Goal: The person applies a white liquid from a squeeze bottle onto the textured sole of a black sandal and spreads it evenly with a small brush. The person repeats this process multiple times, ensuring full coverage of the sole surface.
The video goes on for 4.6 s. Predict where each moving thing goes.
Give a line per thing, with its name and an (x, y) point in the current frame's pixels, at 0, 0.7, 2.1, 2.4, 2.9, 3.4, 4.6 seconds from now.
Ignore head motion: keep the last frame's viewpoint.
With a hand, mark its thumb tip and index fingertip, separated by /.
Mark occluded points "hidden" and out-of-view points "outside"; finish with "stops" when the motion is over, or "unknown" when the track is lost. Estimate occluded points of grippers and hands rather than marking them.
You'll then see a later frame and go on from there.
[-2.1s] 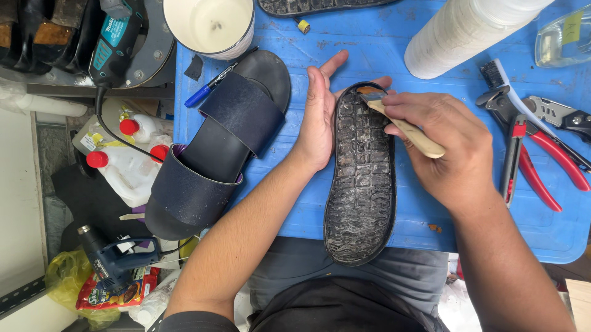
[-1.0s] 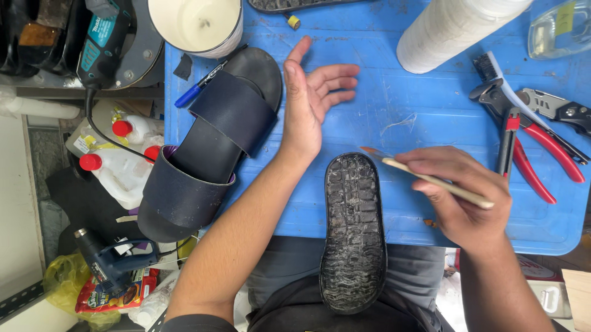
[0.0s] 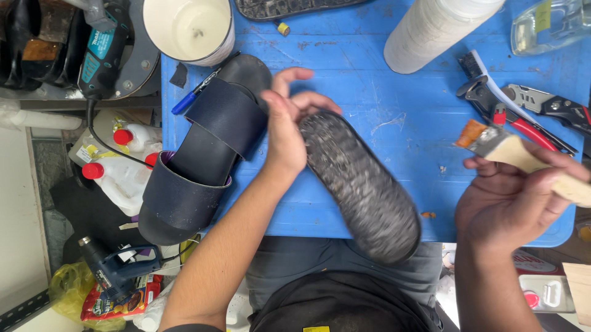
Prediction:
black textured sandal sole: (358, 186) (355, 193) (299, 100) (293, 91) (293, 91) (296, 90) (294, 85)
small wooden-handled brush: (524, 160) (494, 193) (394, 79) (464, 102) (441, 116) (441, 122) (459, 159)
white squeeze bottle: (440, 26) (440, 26) (406, 9) (478, 43) (425, 68) (427, 73) (442, 114)
left hand: (267, 97)/(312, 73) (324, 227)/(268, 117) (266, 62)/(297, 35) (252, 56)/(289, 34) (248, 56)/(291, 34) (251, 56)/(295, 32) (250, 63)/(291, 30)
right hand: (550, 183)/(532, 169) (497, 168)/(483, 190) (445, 12)/outside (472, 64)/(470, 49) (407, 91)/(469, 67) (407, 95)/(471, 72) (423, 135)/(491, 111)

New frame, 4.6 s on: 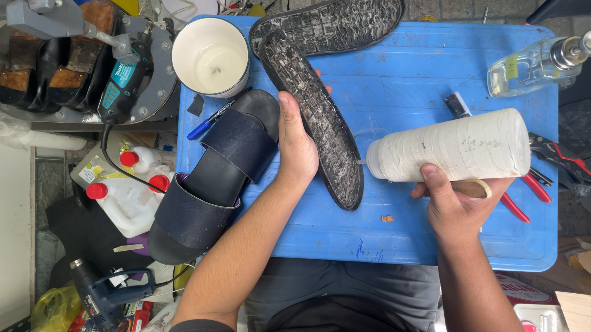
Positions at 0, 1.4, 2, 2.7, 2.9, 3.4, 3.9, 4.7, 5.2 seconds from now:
black textured sandal sole: (314, 118) (311, 116) (322, 122) (341, 136) (352, 141) (349, 141) (352, 142) (350, 138) (341, 132)
small wooden-handled brush: (464, 187) (479, 215) (441, 153) (439, 173) (468, 157) (423, 160) (431, 162) (446, 173) (449, 175)
white squeeze bottle: (448, 148) (494, 176) (462, 85) (458, 73) stops
left hand: (277, 99)/(310, 71) (270, 106)/(299, 69) (259, 97)/(324, 70) (293, 95)/(353, 98) (344, 101)/(359, 104) (358, 134)/(336, 96) (370, 124)/(337, 94) (365, 117)/(337, 94) (356, 113)/(325, 90)
right hand: (430, 165)/(490, 145) (500, 191)/(485, 171) (514, 95)/(455, 74) (498, 134)/(458, 149) (543, 143)/(476, 146) (407, 159)/(416, 148) (415, 158)/(428, 148) (424, 172)/(438, 162) (426, 172)/(440, 162)

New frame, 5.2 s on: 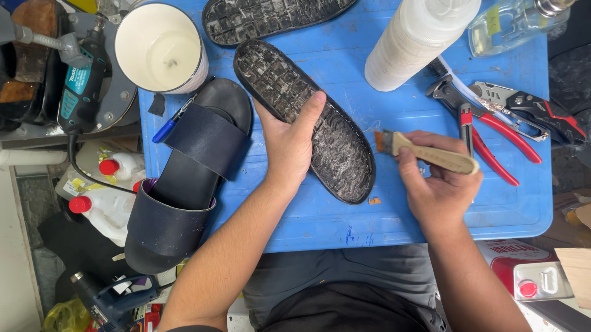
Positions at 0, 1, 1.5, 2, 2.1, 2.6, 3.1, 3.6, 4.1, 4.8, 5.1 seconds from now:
black textured sandal sole: (307, 120) (293, 110) (291, 108) (292, 107) (292, 106) (294, 106) (293, 108) (293, 107) (295, 105) (292, 149) (308, 197)
small wooden-handled brush: (425, 153) (418, 171) (412, 159) (404, 163) (402, 158) (399, 161) (408, 138) (409, 160) (391, 161) (446, 152) (427, 180)
left hand: (319, 98)/(285, 76) (308, 97)/(265, 73) (307, 96)/(267, 71) (306, 94)/(264, 70) (307, 95)/(266, 72) (308, 95)/(268, 71) (305, 94)/(266, 71) (305, 94)/(270, 72) (307, 93)/(274, 72) (299, 183)/(244, 130) (228, 298)/(257, 203)
right hand: (401, 153)/(414, 140) (395, 165)/(410, 157) (401, 168)/(398, 161) (402, 170)/(390, 164) (406, 166)/(391, 162) (401, 168)/(383, 166) (395, 149)/(399, 141) (396, 173)/(398, 163) (389, 174)/(388, 165) (447, 160)/(440, 155) (427, 178)/(416, 176)

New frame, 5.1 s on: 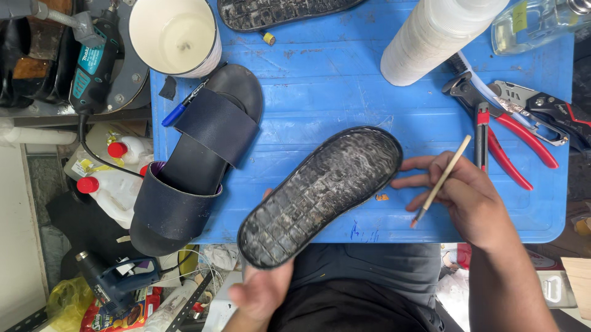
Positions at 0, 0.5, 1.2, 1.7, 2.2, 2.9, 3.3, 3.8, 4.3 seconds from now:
black textured sandal sole: (319, 194) (311, 200) (304, 187) (306, 177) (308, 175) (309, 172) stops
small wooden-handled brush: (441, 182) (445, 141) (428, 105) (497, 122) (493, 124) (510, 140) (507, 153) (523, 130) (480, 111)
white squeeze bottle: (440, 34) (440, 34) (418, 52) (468, 83) (464, 82) (473, 95) (465, 111) (471, 96) (461, 74)
left hand: (235, 292)/(266, 198) (313, 252)/(252, 188) (312, 224)/(254, 165) (320, 213)/(251, 159) (323, 211)/(255, 157) (324, 209)/(256, 155) (325, 209)/(256, 154) (327, 212)/(260, 153) (324, 213)/(264, 140)
right hand: (441, 180)/(430, 178) (478, 136)/(455, 133) (473, 40)/(428, 33) (459, 115)/(535, 72) (448, 112)/(529, 66) (460, 131)/(532, 84) (446, 143)/(511, 92) (484, 121)/(513, 72) (512, 70)/(456, 71)

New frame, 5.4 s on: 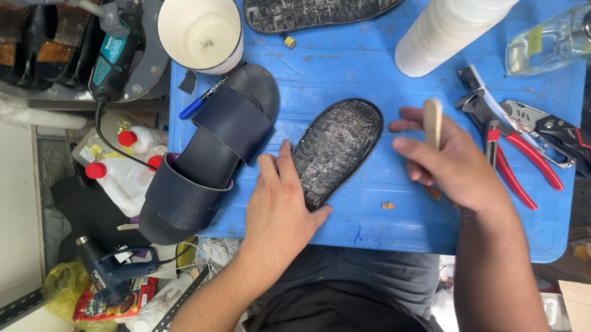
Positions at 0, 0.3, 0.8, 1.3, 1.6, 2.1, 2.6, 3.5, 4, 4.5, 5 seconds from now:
black textured sandal sole: (322, 168) (327, 182) (325, 172) (329, 169) (333, 177) (341, 183) (344, 184) (328, 151) stops
small wooden-handled brush: (432, 148) (432, 141) (456, 133) (454, 99) (453, 109) (420, 109) (413, 116) (420, 144) (423, 134) (409, 147) (411, 148)
left hand: (331, 211)/(282, 142) (339, 193)/(321, 140) (305, 151)/(324, 121) (329, 174)/(299, 108) (334, 184)/(298, 116) (344, 190)/(303, 123) (350, 189)/(304, 122) (324, 169)/(312, 94) stops
right hand: (405, 138)/(407, 111) (406, 136)/(396, 110) (456, 110)/(418, 117) (425, 100)/(439, 87) (429, 106)/(443, 99) (392, 100)/(403, 109) (393, 106)/(401, 114) (415, 153)/(406, 144) (423, 140)/(406, 133) (412, 154)/(393, 146) (407, 155)/(394, 149)

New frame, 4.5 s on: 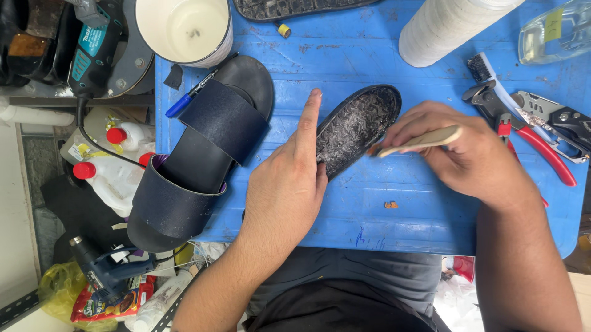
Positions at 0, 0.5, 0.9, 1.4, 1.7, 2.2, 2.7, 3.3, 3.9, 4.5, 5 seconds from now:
black textured sandal sole: (327, 152) (328, 153) (328, 153) (330, 154) (329, 154) (332, 157) (340, 160) (342, 159) (343, 163) (359, 171) hidden
small wooden-handled brush: (415, 143) (418, 144) (417, 142) (409, 147) (438, 134) (507, 102) (495, 118) (456, 142) (488, 144) (421, 167) (415, 171)
left hand: (321, 171)/(308, 92) (322, 171)/(309, 90) (323, 171)/(308, 91) (324, 171)/(310, 92) (324, 170)/(311, 90) (330, 174)/(308, 95) (355, 202)/(310, 121) (353, 199)/(308, 119) (357, 200)/(305, 124) (371, 203)/(349, 138) unknown
right hand: (418, 150)/(397, 143) (413, 151)/(399, 145) (417, 145)/(404, 139) (407, 153)/(395, 149) (437, 134)/(423, 131) (487, 111)/(505, 102) (483, 123)/(487, 103) (451, 148)/(441, 134) (472, 150)/(469, 133) (414, 200)/(402, 181) (414, 166)/(411, 159)

